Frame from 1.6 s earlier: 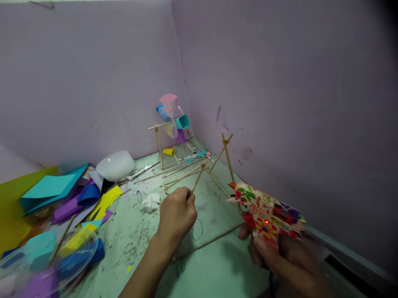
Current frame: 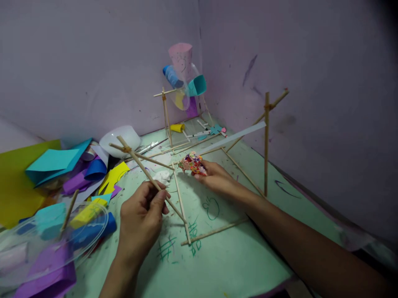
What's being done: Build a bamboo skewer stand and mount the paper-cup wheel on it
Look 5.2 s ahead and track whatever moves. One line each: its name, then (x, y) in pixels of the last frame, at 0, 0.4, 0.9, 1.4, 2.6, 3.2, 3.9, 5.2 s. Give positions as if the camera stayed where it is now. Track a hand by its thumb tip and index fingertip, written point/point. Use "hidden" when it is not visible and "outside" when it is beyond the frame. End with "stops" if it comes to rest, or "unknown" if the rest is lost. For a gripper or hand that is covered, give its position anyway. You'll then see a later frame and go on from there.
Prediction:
floral hot glue gun: (193, 165) (189, 166) (188, 166) (188, 167) (210, 202) (211, 207) stops
crossed bamboo skewer support: (148, 171) (144, 172) (133, 174) (126, 177) (147, 168) (154, 162) (155, 159) (157, 160)
left hand: (165, 189)/(166, 191) (164, 191)/(164, 193) (157, 192)/(155, 194) (155, 195)/(152, 197) (168, 193)/(168, 191) (180, 202)/(181, 209) (180, 199)/(181, 207) (179, 201)/(176, 213)
right hand: (194, 176)/(188, 164) (192, 178)/(185, 172) (191, 178)/(186, 173) (190, 179)/(186, 174) (219, 222)/(205, 216) (221, 229)/(205, 218) (220, 232)/(207, 224) (222, 231)/(206, 219)

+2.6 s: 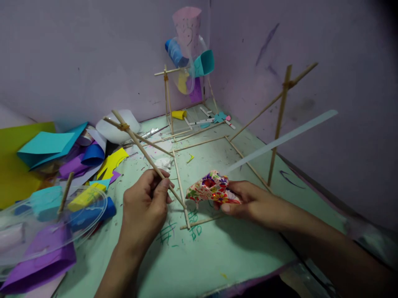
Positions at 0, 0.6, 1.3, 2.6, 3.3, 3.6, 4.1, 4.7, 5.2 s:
floral hot glue gun: (213, 189) (213, 194) (213, 198) (215, 196) (215, 197) (216, 196) (211, 156) (218, 172) (218, 172)
crossed bamboo skewer support: (147, 151) (154, 147) (155, 144) (157, 144) (163, 145) (158, 145) (163, 145) (163, 147) (159, 142)
left hand: (170, 178)/(169, 177) (181, 188)/(182, 196) (181, 185)/(182, 194) (180, 188)/(177, 200) (183, 189)/(180, 202) (183, 187)/(181, 200) (182, 189)/(179, 202) (183, 190)/(181, 200) (184, 190)/(185, 198)
right hand: (222, 208)/(208, 203) (223, 215)/(207, 205) (222, 218)/(208, 210) (224, 218)/(207, 206) (224, 216)/(208, 205) (224, 215)/(210, 205) (206, 165)/(207, 167) (171, 153)/(165, 148) (169, 151)/(169, 151)

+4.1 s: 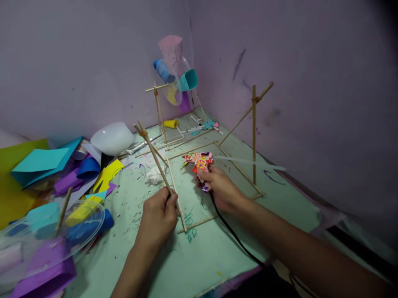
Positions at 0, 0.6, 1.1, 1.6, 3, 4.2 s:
floral hot glue gun: (200, 163) (207, 177) stops
crossed bamboo skewer support: (156, 156) (157, 157) (153, 153) (148, 153) (145, 151) (148, 150)
left hand: (176, 195)/(174, 207) (177, 196)/(176, 206) (178, 196)/(179, 204) (179, 196)/(180, 205) (179, 195)/(181, 202) (180, 194)/(182, 202)
right hand: (196, 171)/(198, 173) (165, 162)/(159, 158) (163, 160)/(163, 160) (164, 162)/(163, 162) stops

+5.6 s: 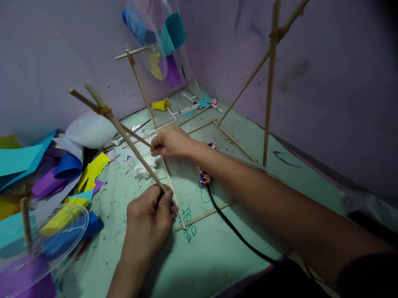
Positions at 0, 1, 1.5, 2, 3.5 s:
crossed bamboo skewer support: (129, 139) (130, 139) (131, 139) (132, 141) (144, 152)
left hand: (171, 192)/(175, 198) (171, 191)/(175, 198) (172, 191)/(175, 199) (171, 192)/(175, 200) (167, 196)/(172, 184)
right hand: (154, 154)/(153, 152) (154, 153)/(154, 152) (154, 154)/(154, 153) (168, 140)/(152, 135) (135, 144)/(130, 144)

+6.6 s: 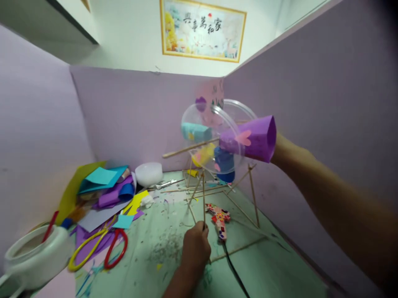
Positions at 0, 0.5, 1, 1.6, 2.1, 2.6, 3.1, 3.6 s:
bamboo skewer stand base with upright: (241, 214) (241, 214) (241, 214) (241, 214) (241, 214) (241, 214) (250, 216) (251, 212)
left hand: (204, 231)/(208, 237) (205, 229)/(208, 235) (206, 229)/(208, 236) (208, 228)/(209, 234) (208, 226)/(203, 225) (195, 228)/(196, 233) (202, 227)/(202, 231) (201, 219)/(201, 223)

